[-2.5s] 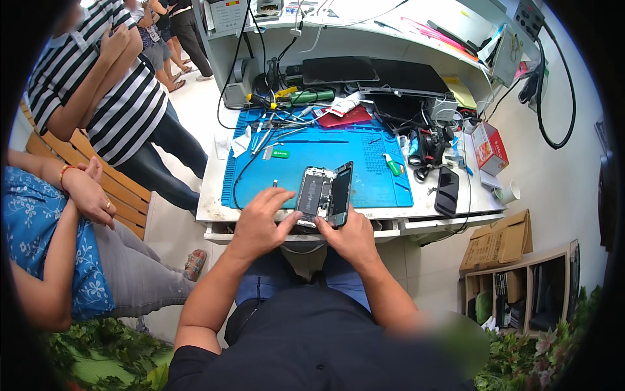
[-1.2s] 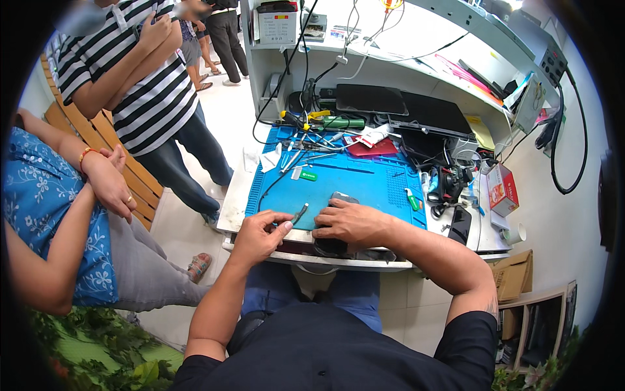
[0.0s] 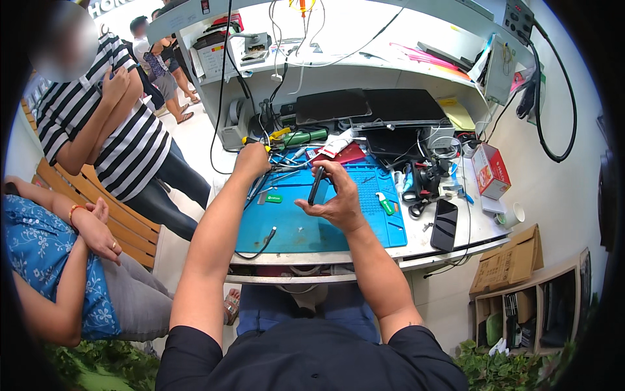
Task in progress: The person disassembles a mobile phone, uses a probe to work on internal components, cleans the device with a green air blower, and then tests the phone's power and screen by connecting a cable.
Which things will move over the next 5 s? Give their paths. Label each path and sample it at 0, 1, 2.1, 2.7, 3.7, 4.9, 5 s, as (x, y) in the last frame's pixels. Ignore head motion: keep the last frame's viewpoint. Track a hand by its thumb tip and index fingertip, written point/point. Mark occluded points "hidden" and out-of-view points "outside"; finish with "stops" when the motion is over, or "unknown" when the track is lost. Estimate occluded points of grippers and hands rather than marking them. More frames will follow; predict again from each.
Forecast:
silver probe tool: (256, 180) (256, 181) (278, 158) (271, 182) (290, 228) (273, 213) (278, 200)
left hand: (267, 166)/(262, 161) (300, 183)/(300, 180) (302, 175)/(295, 181) (303, 184)/(303, 184) (319, 203)/(316, 194) (314, 197)/(310, 189) (311, 193)/(307, 188)
right hand: (296, 204)/(314, 164) (301, 202)/(318, 165) (299, 205)/(308, 168) (304, 197)/(322, 159) (303, 196)/(331, 162) (305, 195)/(326, 161) (305, 196)/(324, 163)

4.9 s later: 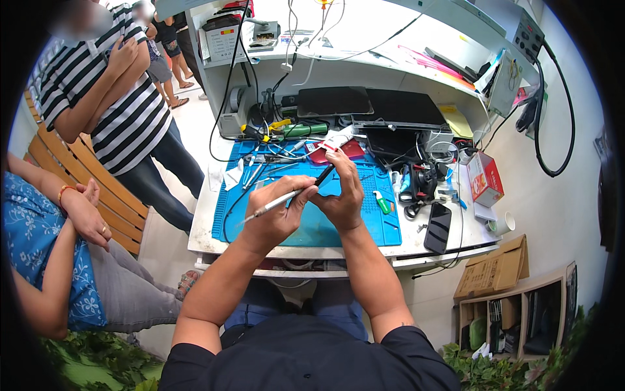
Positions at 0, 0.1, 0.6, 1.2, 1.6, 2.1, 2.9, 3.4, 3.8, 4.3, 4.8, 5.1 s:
black smartphone: (323, 176) (320, 176) (314, 179) (310, 184) (308, 186) (311, 181) stops
silver probe tool: (272, 204) (278, 191) (271, 184) (278, 163) (281, 156) (266, 169) (275, 172) (275, 160) (264, 164) (269, 167) (266, 166) (265, 181)
left hand: (315, 190)/(311, 181) (313, 186)/(309, 180) (306, 183)/(301, 180) (303, 176)/(292, 178) (302, 174)/(292, 178) (303, 177)/(296, 178) (306, 177)/(298, 178) (298, 174)/(290, 178) (297, 174)/(291, 179) (299, 177)/(289, 181) (298, 175)/(290, 180) (300, 182)/(295, 181)
right hand: (303, 187)/(328, 155) (302, 188)/(326, 156) (301, 189)/(318, 158) (299, 193)/(309, 160) (298, 194)/(304, 163) (302, 191)/(314, 157) (300, 189)/(313, 155) (300, 192)/(307, 159) (300, 192)/(307, 159) (302, 194)/(308, 159) stops

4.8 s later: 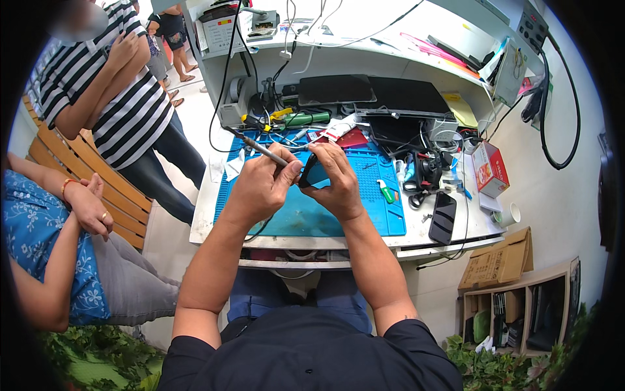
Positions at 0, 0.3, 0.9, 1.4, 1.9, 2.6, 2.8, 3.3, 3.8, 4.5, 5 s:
black smartphone: (311, 171) (313, 169) (326, 166) (323, 165) (309, 169) (358, 146) (355, 147) (340, 154) (311, 169) (308, 172) (306, 180)
silver probe tool: (264, 151) (263, 165) (262, 199) (267, 204) (360, 183) (299, 171) (301, 186) (295, 186) stops
black charging cable: (254, 236) (254, 236) (254, 236) (254, 236) (254, 236) (254, 236) (254, 236) (254, 219) (275, 170) (283, 168) (289, 171)
left hand: (299, 163)/(291, 168) (302, 169)/(296, 169) (314, 184)/(309, 175) (314, 182)/(311, 173) (287, 176)/(291, 172) (270, 199)/(261, 190) (277, 206)/(270, 194) (267, 223)/(261, 218) (287, 175)/(281, 174) stops
right hand: (303, 182)/(310, 145) (302, 179)/(313, 143) (303, 177)/(333, 142) (300, 177)/(328, 143) (296, 183)/(309, 148) (330, 148)/(368, 128) (327, 150)/(364, 129) (315, 162)/(350, 131) (297, 185)/(311, 144) (302, 187)/(305, 148) (299, 194)/(298, 156)

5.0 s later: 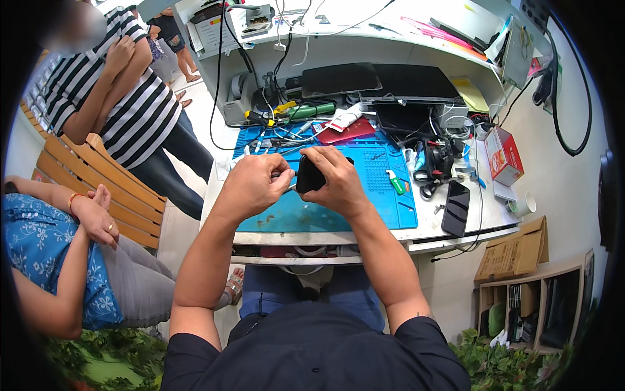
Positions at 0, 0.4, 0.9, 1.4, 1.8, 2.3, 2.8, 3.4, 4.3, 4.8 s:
black charging cable: (276, 176) (279, 174) (264, 191) hidden hidden hidden hidden hidden hidden hidden
left hand: (291, 173)/(283, 173) (289, 173)/(282, 173) (293, 184)/(293, 177) (293, 188)/(291, 181) (292, 193)/(289, 186) (293, 193)/(284, 189) (295, 193)/(286, 188) (297, 191)/(294, 185) (295, 194)/(287, 190) (296, 194)/(289, 189)
right hand: (306, 190)/(302, 151) (305, 190)/(302, 152) (306, 195)/(303, 156) (304, 197)/(298, 161) (304, 201)/(296, 165) (305, 201)/(297, 165) (307, 202)/(297, 166) (303, 200)/(301, 163) (311, 204)/(299, 167) (313, 205)/(299, 167)

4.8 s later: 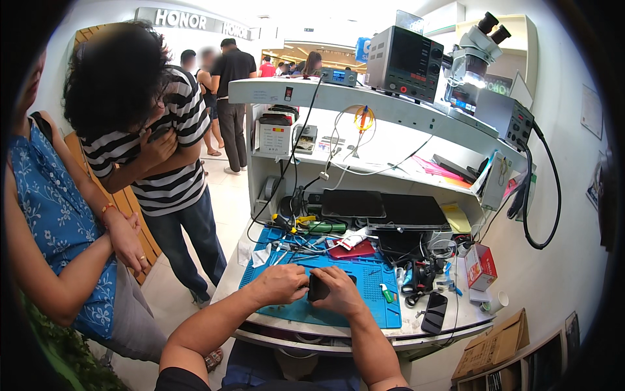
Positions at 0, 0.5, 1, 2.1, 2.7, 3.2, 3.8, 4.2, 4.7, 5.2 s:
black smartphone: (318, 287) (317, 289) (317, 289) (317, 291) (320, 284) (325, 280) (327, 277) (354, 264) (355, 261) (359, 258)
black charging cable: hidden hidden hidden hidden (293, 281) (293, 274) (305, 272) (291, 303) (256, 288) (256, 288)
left hand: (306, 291)/(301, 286) (304, 293)/(300, 287) (304, 294)/(300, 289) (304, 294)/(300, 289) (308, 285)/(308, 279) (306, 278)/(306, 274) (311, 275)/(312, 269) (294, 310)/(296, 306) (303, 292)/(301, 285) (296, 289)/(298, 284)
right hand: (316, 302)/(312, 271) (316, 303)/(310, 272) (316, 304)/(309, 273) (316, 304)/(308, 273) (316, 299)/(313, 267) (318, 292)/(321, 260) (314, 288)/(322, 257) (333, 266)/(358, 248) (332, 264)/(360, 247) (338, 262)/(365, 244)

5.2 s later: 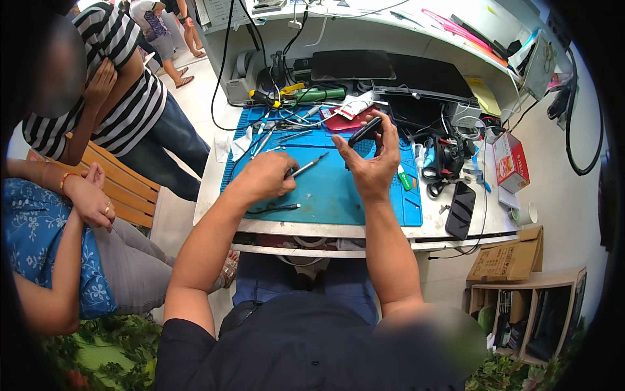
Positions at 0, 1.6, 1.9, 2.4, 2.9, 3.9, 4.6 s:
black smartphone: (364, 132) (322, 152) (323, 153) (319, 158) stops
silver probe tool: (303, 169) (267, 184) (267, 186) (266, 180) (261, 195) (260, 199) (256, 189)
left hand: (290, 179)/(292, 171) (311, 166)/(299, 161) (312, 169)/(299, 164) (307, 171)/(296, 167) stops
right hand: (335, 138)/(371, 112) (311, 167)/(325, 127) (313, 167)/(324, 129) (310, 172)/(315, 134) (310, 172)/(317, 133) (308, 173)/(316, 135) (308, 175)/(312, 136)

